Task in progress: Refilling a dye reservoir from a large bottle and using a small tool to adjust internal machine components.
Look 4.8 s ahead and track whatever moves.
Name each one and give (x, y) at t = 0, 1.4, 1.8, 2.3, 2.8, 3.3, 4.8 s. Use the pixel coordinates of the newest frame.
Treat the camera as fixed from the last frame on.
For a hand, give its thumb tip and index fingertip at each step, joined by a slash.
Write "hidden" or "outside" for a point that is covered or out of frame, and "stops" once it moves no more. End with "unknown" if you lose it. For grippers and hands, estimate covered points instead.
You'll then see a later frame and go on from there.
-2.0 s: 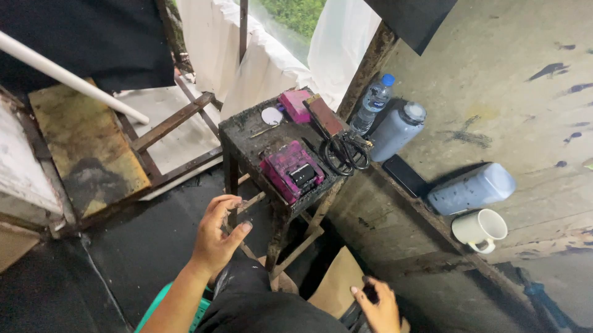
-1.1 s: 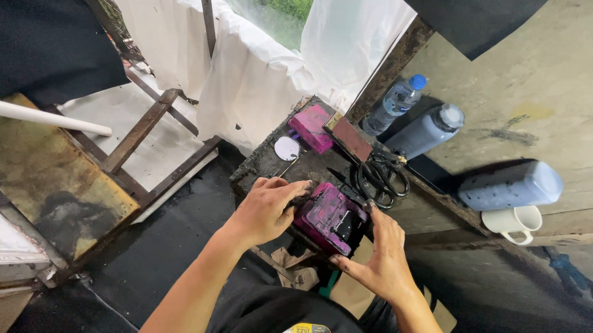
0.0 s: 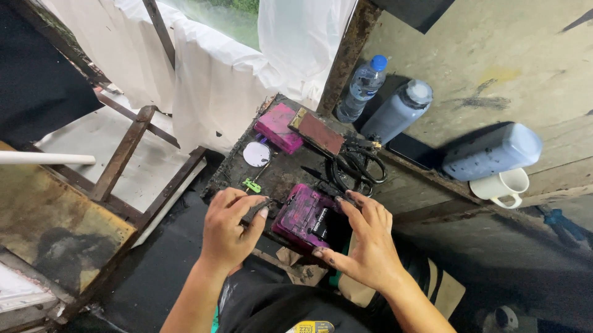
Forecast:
large ink-stained blue bottle: (493, 153) (493, 153) (493, 153) (493, 153) (496, 146) (511, 162) (335, 128)
round ink-stained bottle cap: hidden hidden hidden hidden hidden (432, 168) (235, 157)
left hand: (262, 209)/(264, 199) (299, 254)/(311, 232) (299, 253)/(310, 231) (283, 255)/(274, 227) (263, 263)/(246, 235) (268, 255)/(251, 227) (224, 152)/(251, 137)
right hand: (317, 253)/(339, 201) (310, 239)/(322, 197) (309, 247)/(332, 191) (431, 189)/(460, 182) (483, 144)/(532, 151) (536, 167)/(572, 166) (371, 152)/(409, 80)

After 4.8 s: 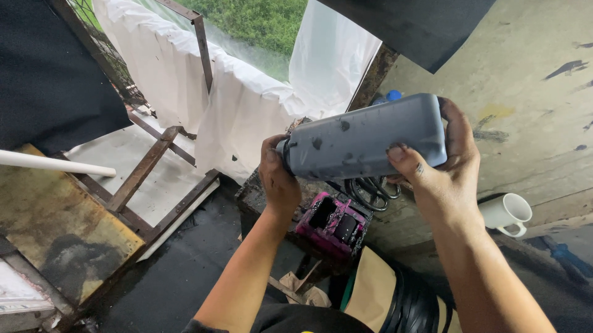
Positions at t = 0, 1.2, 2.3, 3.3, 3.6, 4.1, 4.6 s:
large ink-stained blue bottle: (363, 139) (392, 166) (406, 169) (423, 172) (428, 174) (407, 175) (405, 181)
round ink-stained bottle cap: (283, 154) (309, 172) (317, 177) (313, 174) (319, 180) (321, 185) (311, 190)
left hand: (271, 152)/(290, 145) (299, 148)/(326, 172) (306, 174)/(324, 166) (295, 174)/(316, 168) (301, 183)/(321, 175) (307, 191)/(321, 175) (295, 195)/(311, 183)
right hand: (398, 149)/(426, 100) (423, 194)/(461, 127) (442, 189)/(472, 125) (467, 190)/(481, 142) (481, 188)/(459, 156) (460, 188)/(434, 155) (452, 195)/(438, 176)

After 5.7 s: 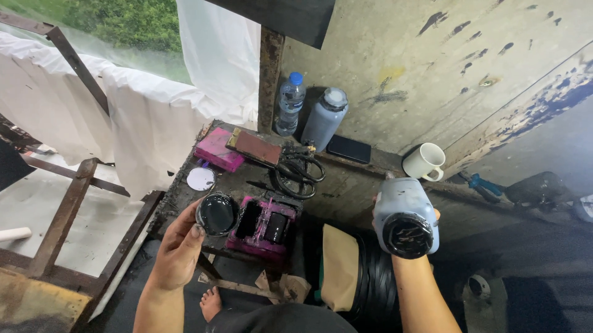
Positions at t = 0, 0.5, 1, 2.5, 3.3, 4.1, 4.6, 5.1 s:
large ink-stained blue bottle: (405, 216) (406, 217) (453, 177) (404, 142) (406, 141) (403, 137) stops
round ink-stained bottle cap: (217, 214) (213, 214) (206, 215) (203, 220) (214, 216) (215, 213) (220, 212) (223, 209)
small dark scraping tool: (299, 149) (299, 149) (299, 149) (299, 149) (299, 149) (299, 149) (313, 139) (324, 134)
left hand: (198, 229)/(210, 199) (195, 228)/(209, 201) (187, 228)/(201, 203) (184, 233)/(189, 209) (198, 229)/(208, 203) (205, 226)/(210, 195) (211, 225)/(213, 193) (213, 221)/(214, 191)
right hand: (428, 206)/(393, 175) (430, 212)/(395, 177) (478, 208)/(455, 188) (380, 163)/(409, 168) (377, 157)/(410, 163) (313, 141)/(317, 144) (314, 145)/(317, 138) (331, 134)/(330, 131)

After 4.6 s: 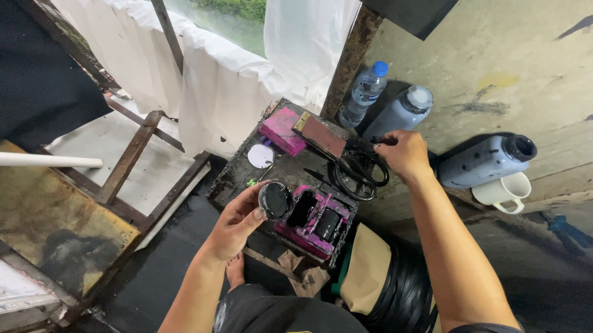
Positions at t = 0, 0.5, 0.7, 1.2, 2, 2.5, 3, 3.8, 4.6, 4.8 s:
round ink-stained bottle cap: (275, 200) (278, 198) (283, 196) (298, 203) (296, 200) (300, 200) (301, 201) (299, 200) (308, 201) (308, 199)
small dark scraping tool: (378, 141) (396, 139) (373, 162) (321, 194) (326, 196) (326, 203) (332, 200) (328, 215) (334, 202) (335, 202)
left hand: (264, 211)/(272, 179) (267, 208)/(272, 176) (276, 205)/(284, 177) (294, 214)/(303, 185) (293, 214)/(295, 183) (295, 218)/(291, 179) (296, 219)/(296, 180) (294, 214)/(294, 177) (303, 220)/(303, 180) (298, 218)/(304, 184)
right hand: (378, 147)/(382, 140) (404, 141)/(403, 137) (381, 172)/(385, 165) (339, 204)/(333, 201) (344, 204)/(338, 201) (340, 207)/(335, 206) (349, 205)/(344, 206) (347, 224)/(336, 223) (347, 204)/(342, 202) (346, 204)/(339, 198)

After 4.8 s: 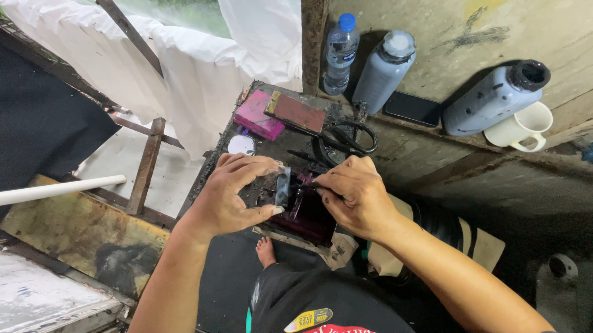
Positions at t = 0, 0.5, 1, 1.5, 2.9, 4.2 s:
small dark scraping tool: (309, 186) (311, 192) (307, 192) (299, 199) (309, 189) (314, 190)
right hand: (322, 186)/(313, 182) (321, 191)/(311, 186) (322, 194)/(314, 193) (320, 204)/(311, 208) (322, 192)/(314, 186) (322, 191)/(316, 186)

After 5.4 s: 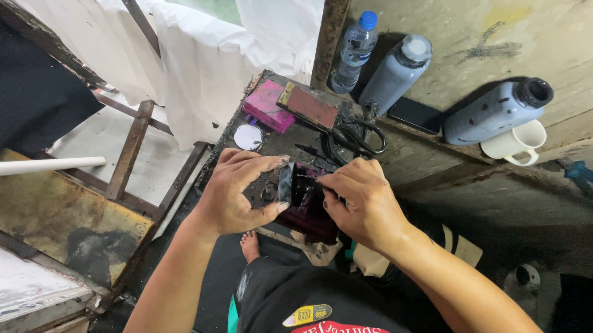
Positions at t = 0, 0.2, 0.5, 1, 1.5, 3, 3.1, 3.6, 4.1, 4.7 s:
round ink-stained bottle cap: (286, 183) (286, 182) (285, 182) (285, 175) (277, 175) (374, 150) (423, 141) (574, 87) (433, 74) (261, 126)
small dark scraping tool: (320, 186) (328, 189) (322, 177) (320, 191) (335, 171) (343, 174) stops
left hand: (282, 205)/(283, 162) (282, 204)/(281, 161) (283, 205)/(281, 162) (283, 195)/(277, 157) (276, 198)/(268, 155) (363, 174)/(374, 125) (413, 161)/(430, 111) (573, 107)/(560, 86) (437, 93)/(430, 53) (263, 142)/(245, 107)
right hand: (328, 189)/(319, 184) (327, 186)/(323, 183) (335, 181)/(329, 178) (329, 197)/(324, 189) (349, 175)/(347, 165) (386, 186)/(397, 173) (400, 189)/(410, 179) (434, 254)/(438, 249) (485, 135)/(539, 133) (490, 118)/(530, 123)

